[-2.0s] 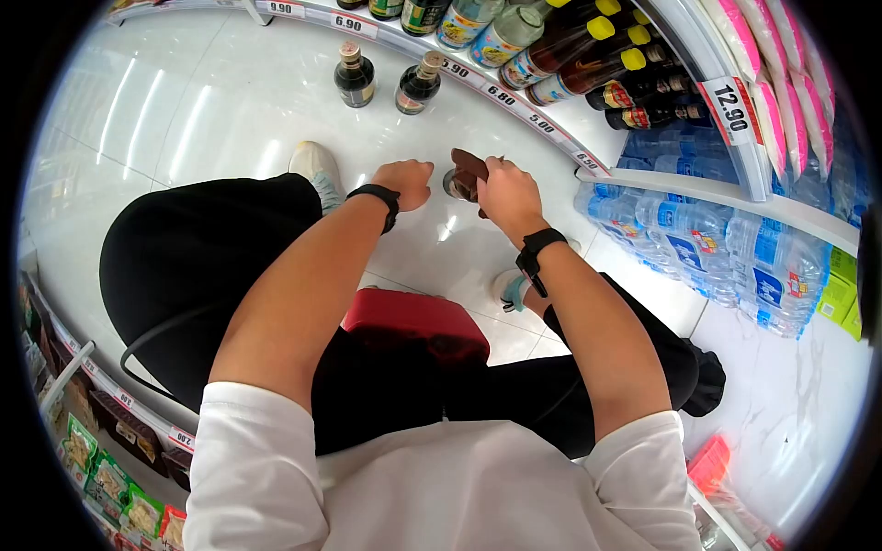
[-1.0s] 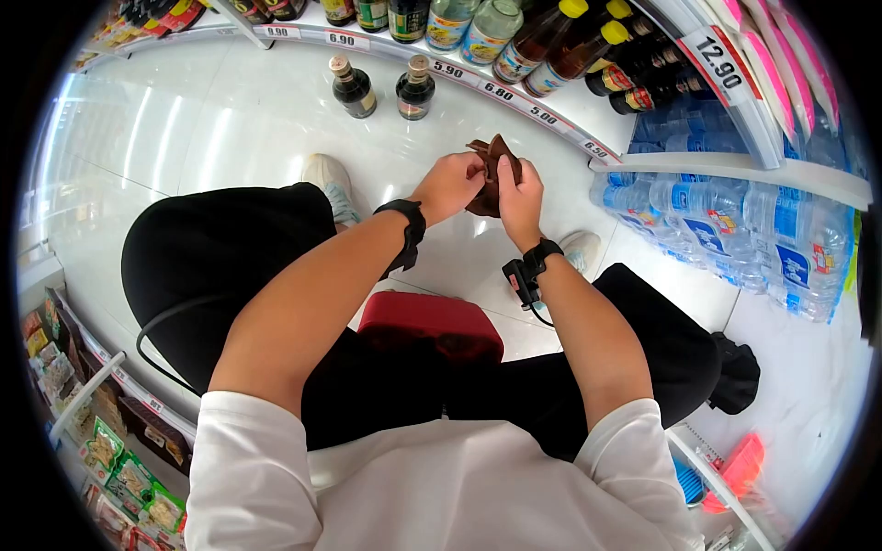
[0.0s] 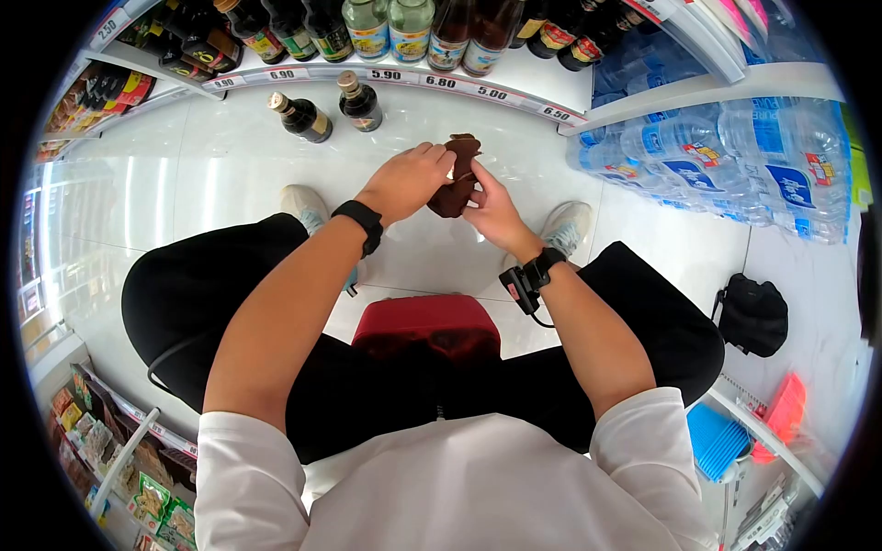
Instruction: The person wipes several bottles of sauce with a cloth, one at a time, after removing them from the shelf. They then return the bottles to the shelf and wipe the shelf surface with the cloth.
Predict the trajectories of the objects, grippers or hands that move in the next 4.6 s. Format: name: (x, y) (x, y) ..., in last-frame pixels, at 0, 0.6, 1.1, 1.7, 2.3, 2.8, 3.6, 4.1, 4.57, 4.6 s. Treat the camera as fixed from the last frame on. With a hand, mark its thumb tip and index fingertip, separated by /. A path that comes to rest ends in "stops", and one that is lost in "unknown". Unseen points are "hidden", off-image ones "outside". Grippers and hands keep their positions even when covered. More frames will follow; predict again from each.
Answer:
dark sauce bottle with red and gold label: (449, 176) (446, 180) (448, 181) (453, 182) (459, 183) (473, 183) (476, 182) (474, 178) (465, 181) (465, 180)
right hand: (460, 204)/(464, 158) (423, 190)/(446, 150) (428, 181)/(445, 161) (430, 186)/(451, 157) (436, 192)/(460, 165) (437, 197)/(468, 162) (438, 178)/(455, 156) (437, 177)/(451, 162) (433, 185)/(457, 163) (433, 186)/(457, 163)

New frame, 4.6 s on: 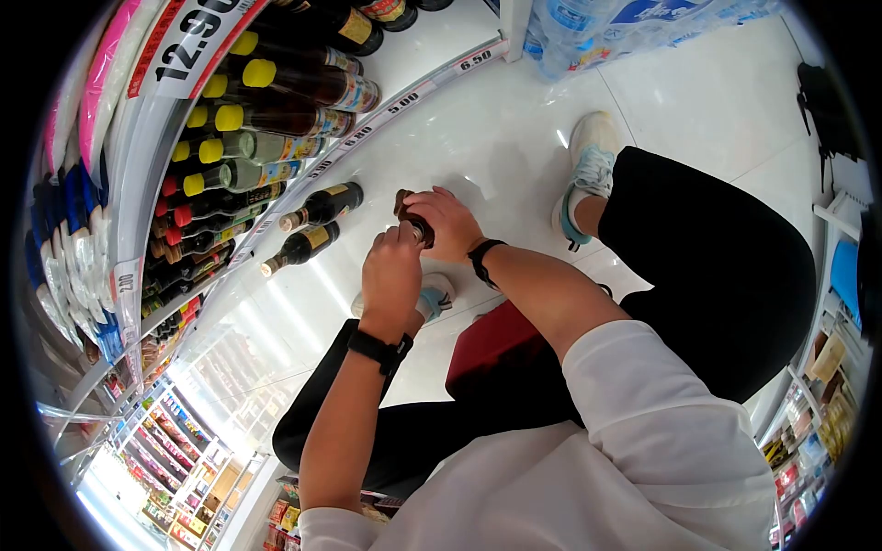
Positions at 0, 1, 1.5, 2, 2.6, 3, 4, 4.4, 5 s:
brown cloth: (416, 223) (415, 228) (403, 239) (419, 229) (442, 255) (441, 254) (406, 259) (382, 307) (441, 335)
dark sauce bottle with red and gold label: (430, 219) (440, 220) (434, 225) (421, 230) (428, 228) (430, 231) (430, 226) (382, 263) (421, 244)
left hand: (419, 244)/(408, 235) (422, 243)/(399, 250) (417, 241)/(397, 257) (416, 244)/(393, 260) (417, 241)/(393, 258) (419, 238)/(393, 256) (438, 292)/(436, 294) (454, 316)/(437, 332) (417, 337)/(407, 330)
right hand: (414, 239)/(412, 210) (417, 249)/(409, 213) (406, 254)/(402, 233) (420, 241)/(418, 214) (429, 244)/(439, 222) (451, 214)/(421, 224) (427, 221)/(408, 232) (383, 290)/(368, 269) (461, 287)/(394, 286)

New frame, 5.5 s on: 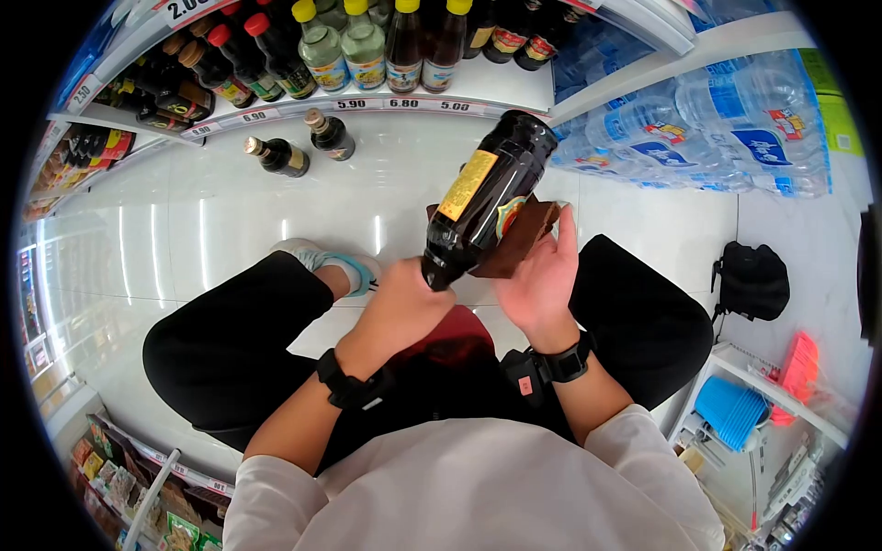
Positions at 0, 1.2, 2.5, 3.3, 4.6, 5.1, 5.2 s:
brown cloth: (517, 241) (445, 259) (534, 158) (514, 151) (487, 165) (473, 221) (479, 190)
dark sauce bottle with red and gold label: (485, 197) (518, 223) (317, 196) (310, 186) (316, 180) (316, 180) (309, 178)
left hand: (442, 283)/(434, 280) (496, 327)/(483, 330) (293, 222)/(277, 209) (292, 197)/(291, 171) (303, 180)/(307, 159) (300, 170)/(288, 162) (297, 168)/(286, 163)
right hand: (568, 206)/(519, 181) (523, 218)/(476, 217) (543, 144)/(544, 185) (508, 187)/(525, 202) (484, 196)/(502, 211) (499, 142)/(467, 155) (532, 130)/(493, 136)

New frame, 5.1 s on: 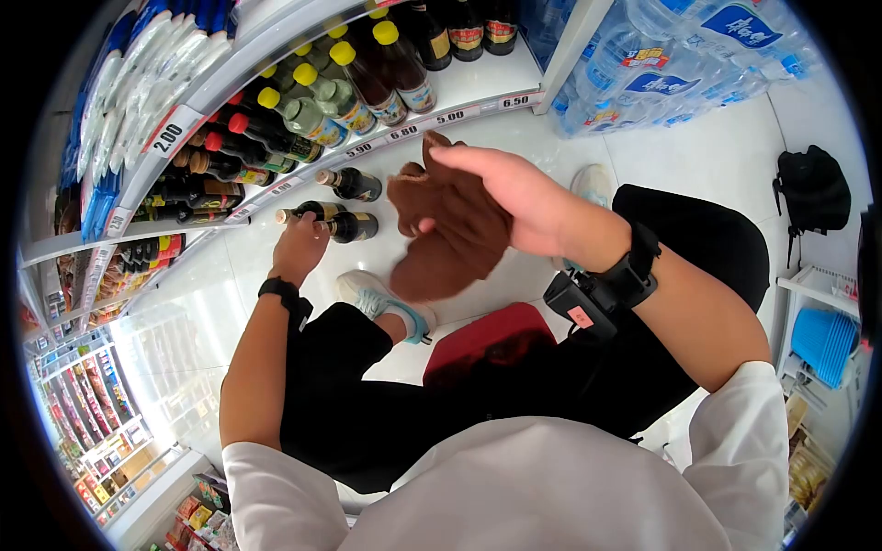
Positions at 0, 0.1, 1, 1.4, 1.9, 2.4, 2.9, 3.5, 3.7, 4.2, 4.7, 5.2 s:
brown cloth: (444, 231) (430, 205) (565, 214) (583, 276) (587, 272) (587, 275) (581, 274) (589, 267) (589, 263) (579, 270) (576, 280) (576, 281)
dark sauce bottle with red and gold label: (499, 26) (499, 26) (499, 26) (499, 26) (499, 26) (504, 29) (493, 29) (519, 31) (531, 37) (540, 106) (503, 191) (499, 194)
left hand: (326, 225)/(315, 221) (322, 225)/(313, 223) (456, 89)/(448, 95) (509, 6)/(501, 5) outside outside outside outside outside/(528, 3) (552, 77)/(539, 84) (507, 177)/(491, 185) (502, 190)/(488, 180)
right hand: (436, 154)/(421, 174) (452, 132)/(425, 151) (542, 240)/(535, 238) (563, 295)/(569, 287) (574, 290)/(579, 282) (574, 289)/(581, 281) (569, 285)/(573, 277) (571, 278)/(579, 271) (568, 279)/(573, 275) (551, 298)/(543, 291) (547, 304)/(543, 308) (542, 305)/(543, 307)

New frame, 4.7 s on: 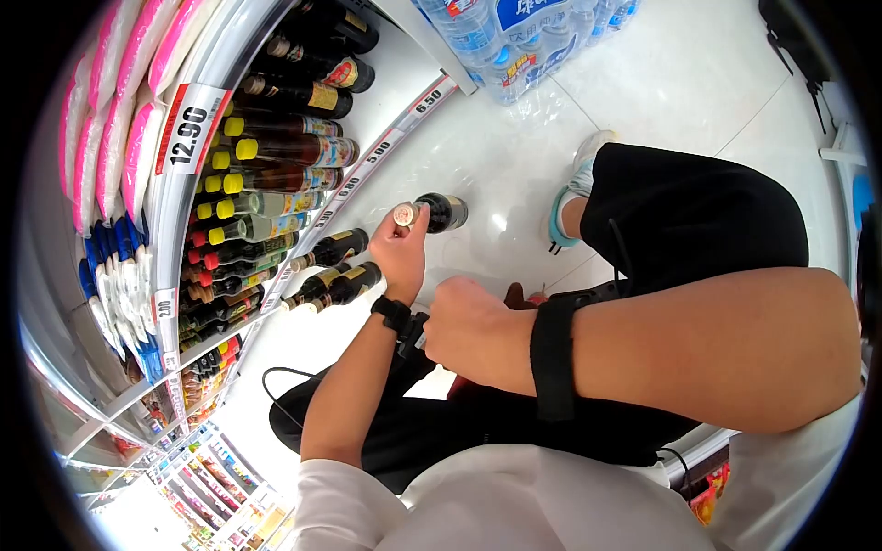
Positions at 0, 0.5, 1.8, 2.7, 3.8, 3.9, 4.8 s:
brown cloth: (518, 296) (524, 294) (450, 262) (392, 239) (417, 243) (419, 241) (425, 246)
dark sauce bottle with red and gold label: (437, 214) (442, 213) (429, 222) (419, 234) (433, 227) stops
left hand: (424, 204)/(415, 218) (436, 212)/(422, 207) (435, 237)/(411, 217) (429, 260)/(420, 247) (429, 263)/(422, 252) (430, 263)/(423, 252) (432, 266)/(428, 256)
right hand: (486, 338)/(483, 342) (488, 336)/(489, 338) (475, 272)/(474, 260) (403, 247)/(375, 219) (428, 253)/(409, 231) (431, 246)/(404, 227) (426, 239)/(419, 235)

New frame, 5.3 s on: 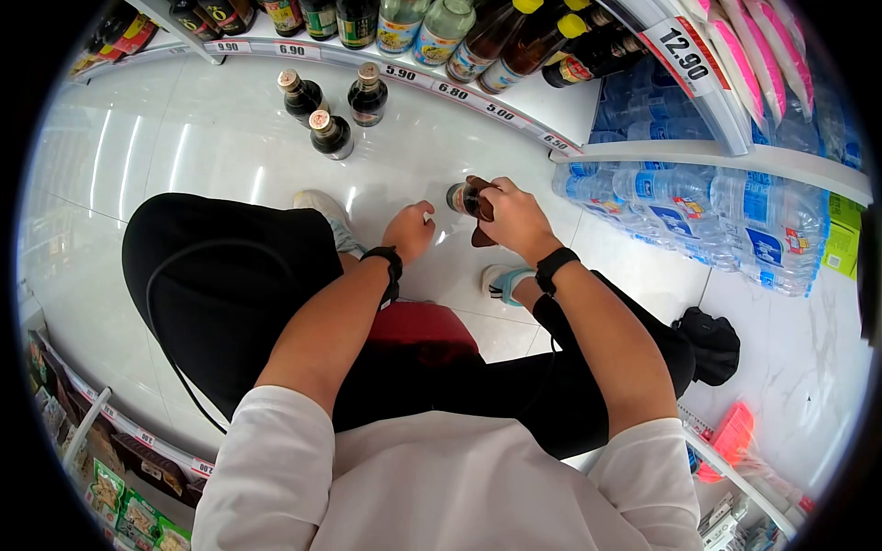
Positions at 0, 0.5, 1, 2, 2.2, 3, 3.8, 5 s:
brown cloth: (481, 211) (484, 210) (487, 221) (487, 206) (487, 205) (509, 227) (505, 205) (497, 203)
dark sauce bottle with red and gold label: (466, 198) (467, 197) (471, 196) (477, 200) (475, 199) (485, 198) (488, 202) (478, 206)
left hand: (428, 220)/(429, 210) (426, 217)/(427, 207) (430, 218)/(431, 209) (429, 222)/(431, 214) (427, 223)/(430, 214) (483, 173)/(484, 164) (513, 213)/(520, 203) (484, 226)/(510, 198)
right hand: (489, 215)/(488, 201) (484, 214)/(494, 184) (491, 208)/(498, 189) (517, 181)/(503, 184) (522, 177)/(505, 182) (507, 222)/(518, 192) (497, 200)/(506, 185) (489, 209)/(507, 191)

